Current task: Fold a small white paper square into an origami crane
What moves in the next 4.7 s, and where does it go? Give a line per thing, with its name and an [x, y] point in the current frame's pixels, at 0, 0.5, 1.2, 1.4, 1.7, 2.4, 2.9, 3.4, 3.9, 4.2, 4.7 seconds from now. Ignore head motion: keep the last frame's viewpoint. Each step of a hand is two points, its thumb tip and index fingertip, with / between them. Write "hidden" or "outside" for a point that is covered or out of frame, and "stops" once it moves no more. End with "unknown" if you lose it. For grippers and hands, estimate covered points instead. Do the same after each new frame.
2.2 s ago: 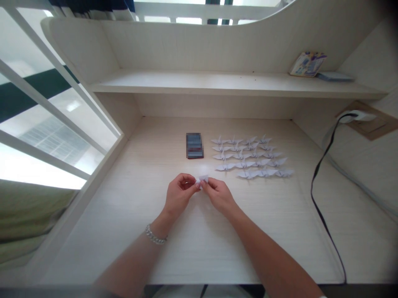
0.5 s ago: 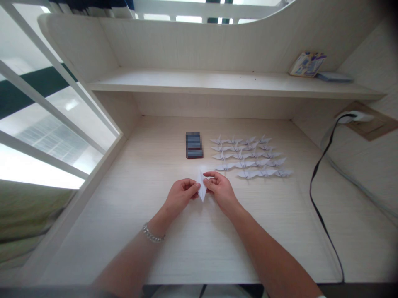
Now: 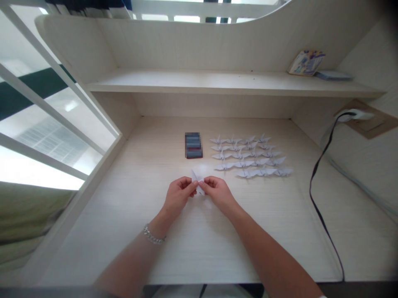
left hand: [198, 183]/[197, 187] [196, 182]/[193, 180] [197, 184]/[197, 181] [200, 187]/[198, 182] [199, 187]/[196, 181] [196, 185]/[195, 180] [196, 185]/[197, 184] [196, 185]/[197, 184] [199, 189]/[200, 187] [199, 191]/[200, 189] [201, 189]/[200, 191]
right hand: [200, 182]/[201, 184] [200, 183]/[200, 185] [205, 183]/[202, 182] [203, 185]/[200, 184] [205, 183]/[203, 180] [207, 181]/[207, 179] [208, 179]/[208, 178] [213, 174]/[211, 176] [204, 186]/[202, 186] stops

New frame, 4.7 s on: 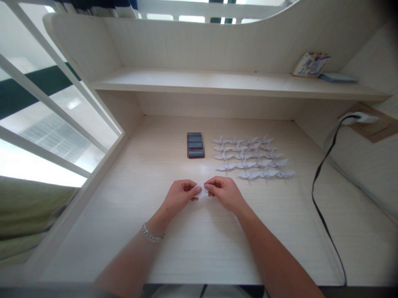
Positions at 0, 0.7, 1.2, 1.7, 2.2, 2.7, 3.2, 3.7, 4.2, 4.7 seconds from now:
partly folded white origami paper: [203, 191] [204, 193] [202, 188] [203, 188] [202, 182] [200, 184] [200, 183] [200, 186] [202, 191] [201, 192]
left hand: [203, 189]/[202, 191] [204, 190]/[202, 193] [200, 184]/[198, 188] [202, 185]/[201, 188] [188, 177]/[188, 174] [199, 185]/[198, 179] [198, 185]/[197, 180] [201, 188]/[201, 185] stops
right hand: [207, 186]/[205, 188] [206, 187]/[205, 190] [214, 176]/[212, 176] [207, 184]/[207, 186] [211, 178]/[211, 181] [206, 184]/[203, 178] [205, 184]/[202, 181] [203, 188]/[201, 186] stops

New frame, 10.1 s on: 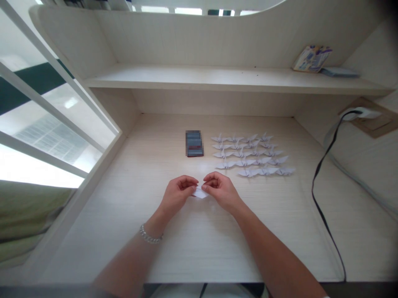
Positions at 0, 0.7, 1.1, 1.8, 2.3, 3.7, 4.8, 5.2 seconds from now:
left hand: [199, 188]/[198, 183] [199, 187]/[196, 183] [197, 185]/[197, 183] [197, 195]/[202, 193] [202, 192]/[203, 195] [200, 191]/[201, 194] [200, 192]/[202, 194] [198, 188]/[200, 188]
right hand: [203, 188]/[204, 181] [205, 186]/[204, 180] [204, 188]/[204, 181] [204, 191]/[206, 185] [205, 191]/[204, 187] [209, 192]/[204, 185] [211, 192]/[206, 186] [207, 185]/[208, 181]

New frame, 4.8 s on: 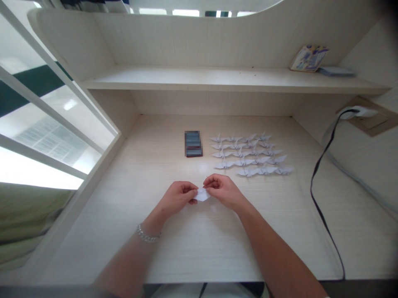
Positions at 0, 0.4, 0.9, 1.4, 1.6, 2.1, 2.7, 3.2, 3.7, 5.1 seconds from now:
partly folded white origami paper: [201, 195] [201, 190] [200, 180] [196, 179] [200, 183] [198, 185] stops
left hand: [199, 192]/[201, 194] [197, 188]/[199, 188] [194, 181]/[195, 182] [199, 185]/[203, 183] [197, 185]/[197, 182] [198, 187]/[199, 183] [198, 189]/[198, 188] [198, 190]/[198, 185] stops
right hand: [210, 192]/[205, 186] [206, 185]/[207, 181] [212, 177]/[208, 174] [199, 183]/[197, 177] [203, 181]/[201, 180] [201, 187]/[198, 185] [202, 189]/[199, 186] stops

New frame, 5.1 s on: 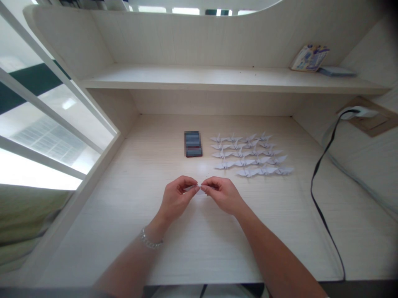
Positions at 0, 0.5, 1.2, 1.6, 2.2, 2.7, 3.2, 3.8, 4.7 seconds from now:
right hand: [204, 187]/[200, 189] [205, 185]/[202, 185] [204, 188]/[202, 190] [205, 189]/[202, 192] [206, 194]/[204, 198] [206, 193]/[204, 198] [208, 193]/[206, 197] [206, 194]/[204, 196] [204, 182]/[203, 184]

